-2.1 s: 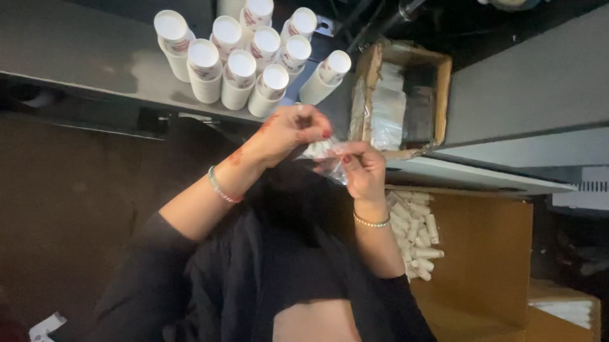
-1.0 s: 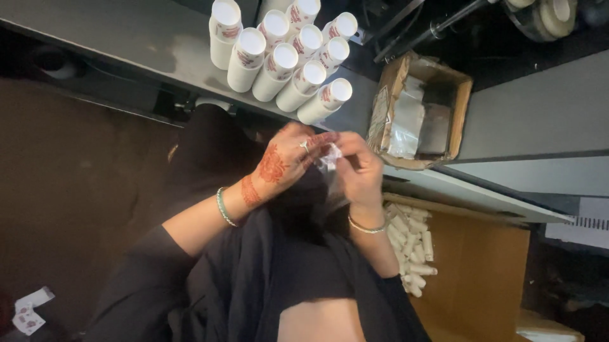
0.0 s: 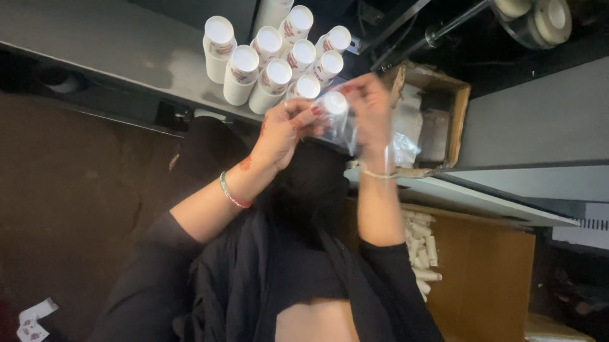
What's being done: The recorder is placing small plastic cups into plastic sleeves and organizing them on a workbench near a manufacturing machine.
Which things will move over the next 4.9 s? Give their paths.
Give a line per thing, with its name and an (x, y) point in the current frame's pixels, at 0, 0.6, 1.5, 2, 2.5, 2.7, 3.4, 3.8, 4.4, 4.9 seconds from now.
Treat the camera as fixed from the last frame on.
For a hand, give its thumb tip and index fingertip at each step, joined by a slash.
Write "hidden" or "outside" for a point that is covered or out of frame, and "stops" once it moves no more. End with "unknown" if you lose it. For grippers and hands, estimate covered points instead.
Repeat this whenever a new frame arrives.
stack of white paper cups: (328, 112) (320, 192) (437, 237) hidden hidden hidden hidden hidden hidden hidden
stack of white paper cups: (302, 93) (302, 93) (302, 93) (302, 93) (302, 93) (302, 93) (302, 93) (302, 93) (302, 93) (297, 158)
clear plastic sleeve: (341, 128) (317, 198) (437, 239) hidden hidden hidden hidden hidden hidden hidden
clear plastic sleeve: hidden hidden hidden (411, 134) (346, 174) (357, 208) (394, 220) (360, 223) (332, 133) (306, 166)
left hand: (317, 109)/(322, 112) (332, 131)/(336, 125) (346, 170)/(344, 165) (334, 166)/(332, 162) (355, 227)/(362, 196) (323, 201)/(323, 192) (322, 159)/(327, 150) (317, 161)/(317, 167) (305, 108)/(309, 105) (281, 133)/(279, 129)
right hand: (343, 88)/(343, 87) (344, 145)/(344, 145) (453, 225)/(455, 226) (408, 129)/(410, 122) (333, 221)/(330, 217) (387, 204)/(383, 202) (334, 164)/(333, 153) (335, 164)/(335, 171) (341, 89)/(344, 89) (304, 130)/(306, 128)

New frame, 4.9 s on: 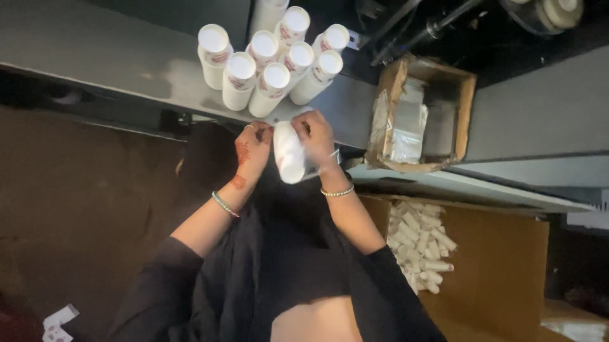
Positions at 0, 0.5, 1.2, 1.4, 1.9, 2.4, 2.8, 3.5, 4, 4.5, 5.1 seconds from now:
stack of white paper cups: (289, 152) (318, 197) (441, 233) hidden hidden hidden hidden hidden hidden hidden hidden
stack of white paper cups: (316, 78) (316, 78) (316, 78) (316, 78) (316, 78) (316, 78) (316, 78) (316, 78) (344, 89) (337, 90) (337, 90)
clear plastic sleeve: (299, 160) (317, 197) (440, 233) hidden hidden hidden hidden hidden hidden hidden hidden
clear plastic sleeve: hidden hidden hidden hidden (424, 105) (346, 163) (326, 154) (315, 185) (313, 178) (325, 175) (315, 150)
left hand: (271, 128)/(269, 124) (321, 137)/(325, 137) (318, 140)/(317, 139) (326, 147)/(321, 146) (319, 142)/(316, 145) (342, 153)/(341, 143) (295, 117)/(296, 121) (316, 140)/(298, 146) (318, 151)/(303, 154) (317, 141)/(326, 127) (331, 170)/(321, 170)
right hand: (294, 123)/(297, 121) (332, 158)/(330, 155) (450, 198)/(450, 198) (433, 130)/(432, 126) (427, 112)/(430, 109) (364, 166)/(365, 159) (355, 162)/(358, 155) (349, 86)/(358, 81) (351, 89)/(370, 76) (327, 153)/(333, 154) (329, 137)/(330, 142)

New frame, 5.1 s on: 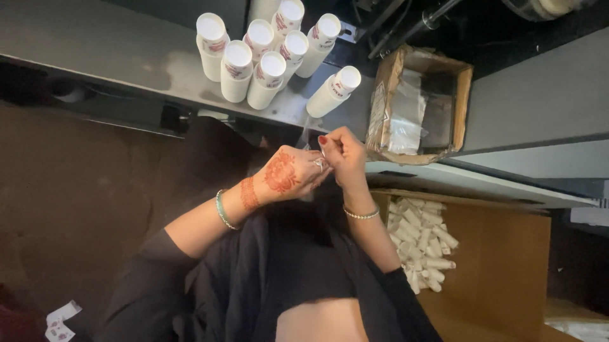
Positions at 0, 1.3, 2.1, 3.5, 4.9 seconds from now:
stack of white paper cups: (333, 92) (312, 176) (412, 223) hidden hidden
stack of white paper cups: (319, 45) (319, 45) hidden (325, 45) (331, 101)
clear plastic sleeve: (312, 152) (304, 192) (413, 224) hidden hidden
clear plastic sleeve: hidden hidden (351, 204) (320, 180) (336, 169)
left hand: (327, 172)/(318, 172) (323, 118)/(324, 114) (353, 194)/(350, 190) (299, 152)/(298, 148) (332, 169)/(327, 165)
right hand: (326, 139)/(328, 145) (338, 122)/(338, 121) (419, 229)/(427, 221) (324, 43)/(336, 28) (329, 138)/(330, 140)

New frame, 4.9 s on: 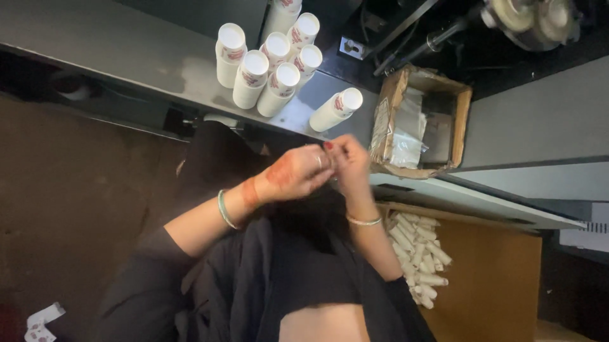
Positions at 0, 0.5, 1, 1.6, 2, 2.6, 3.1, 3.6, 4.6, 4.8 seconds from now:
stack of white paper cups: (335, 110) (329, 126) (322, 191) (327, 194) (419, 242) hidden hidden hidden hidden hidden
clear plastic sleeve: (335, 176) (355, 152) (321, 196) (327, 194) (419, 242) hidden hidden hidden hidden hidden
clear plastic sleeve: hidden hidden hidden hidden hidden (414, 119) (376, 152) (314, 190) (311, 197) (318, 188)
left hand: (331, 175)/(327, 170) (312, 119)/(314, 117) (325, 123)/(326, 116) (350, 193)/(346, 177) (346, 152)/(343, 156) (334, 143)/(328, 148) (350, 138)/(348, 123) (316, 145)/(301, 154) (303, 154)/(308, 140) (304, 148)/(311, 134)
right hand: (330, 145)/(331, 147) (352, 121)/(349, 110) (340, 134)/(340, 133) (338, 199)/(354, 190) (439, 184)/(441, 188) (419, 112)/(417, 112) (398, 148)/(395, 145) (337, 112)/(335, 106) (300, 168)/(302, 148) (327, 171)/(325, 171)

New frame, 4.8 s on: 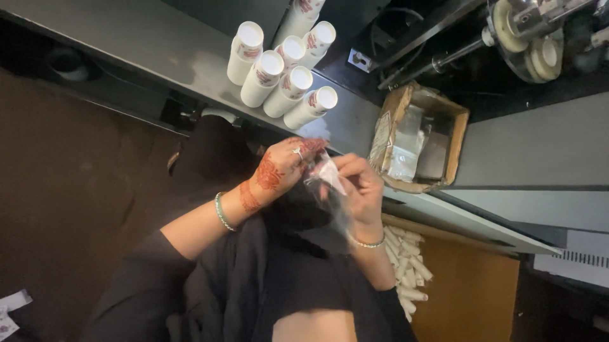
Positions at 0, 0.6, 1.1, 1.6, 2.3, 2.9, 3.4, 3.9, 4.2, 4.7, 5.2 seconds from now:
stack of white paper cups: (311, 108) (311, 108) (309, 128) (311, 198) (413, 225) hidden hidden hidden hidden hidden hidden
clear plastic sleeve: (328, 195) (342, 178) (329, 152) (310, 200) (410, 226) hidden hidden hidden hidden hidden hidden
long stack of white paper cups: hidden hidden hidden hidden hidden hidden hidden hidden (560, 112) (354, 139) (341, 124)
left hand: (317, 154)/(325, 141) (322, 171)/(318, 169) (289, 128)/(289, 128) (321, 132)/(321, 125) (370, 163)/(368, 158) (363, 134)/(359, 134) (364, 132)/(362, 132) (360, 125)/(358, 126) (350, 111)/(351, 115) (299, 127)/(292, 115) (309, 150)/(300, 127)
right hand: (341, 180)/(337, 179) (329, 139)/(329, 142) (316, 119)/(318, 120) (323, 151)/(325, 150) (415, 223)/(425, 221) outside unknown

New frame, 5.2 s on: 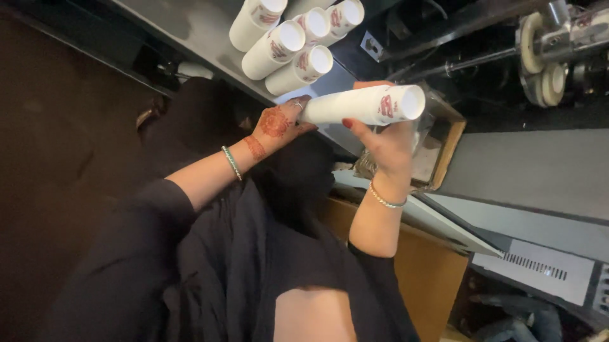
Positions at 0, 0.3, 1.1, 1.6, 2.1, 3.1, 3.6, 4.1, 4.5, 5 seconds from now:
long stack of white paper cups: (357, 105) (353, 102) (356, 96) (356, 88) (413, 77) (365, 64) stops
left hand: (314, 127)/(309, 100) (298, 115)/(294, 112) (313, 110)/(297, 123) (310, 103)/(304, 118) (317, 95)/(309, 117) (301, 114)/(298, 117) (302, 113)/(297, 121) (304, 114)/(302, 117) (294, 113)/(285, 122) (290, 115)/(282, 122)
right hand: (344, 123)/(366, 91) (333, 113)/(360, 83) (324, 108)/(350, 76) (322, 104)/(339, 82) (355, 88)/(378, 64) (305, 99)/(321, 85) (313, 108)/(331, 91) (352, 117)/(364, 105) outside unknown

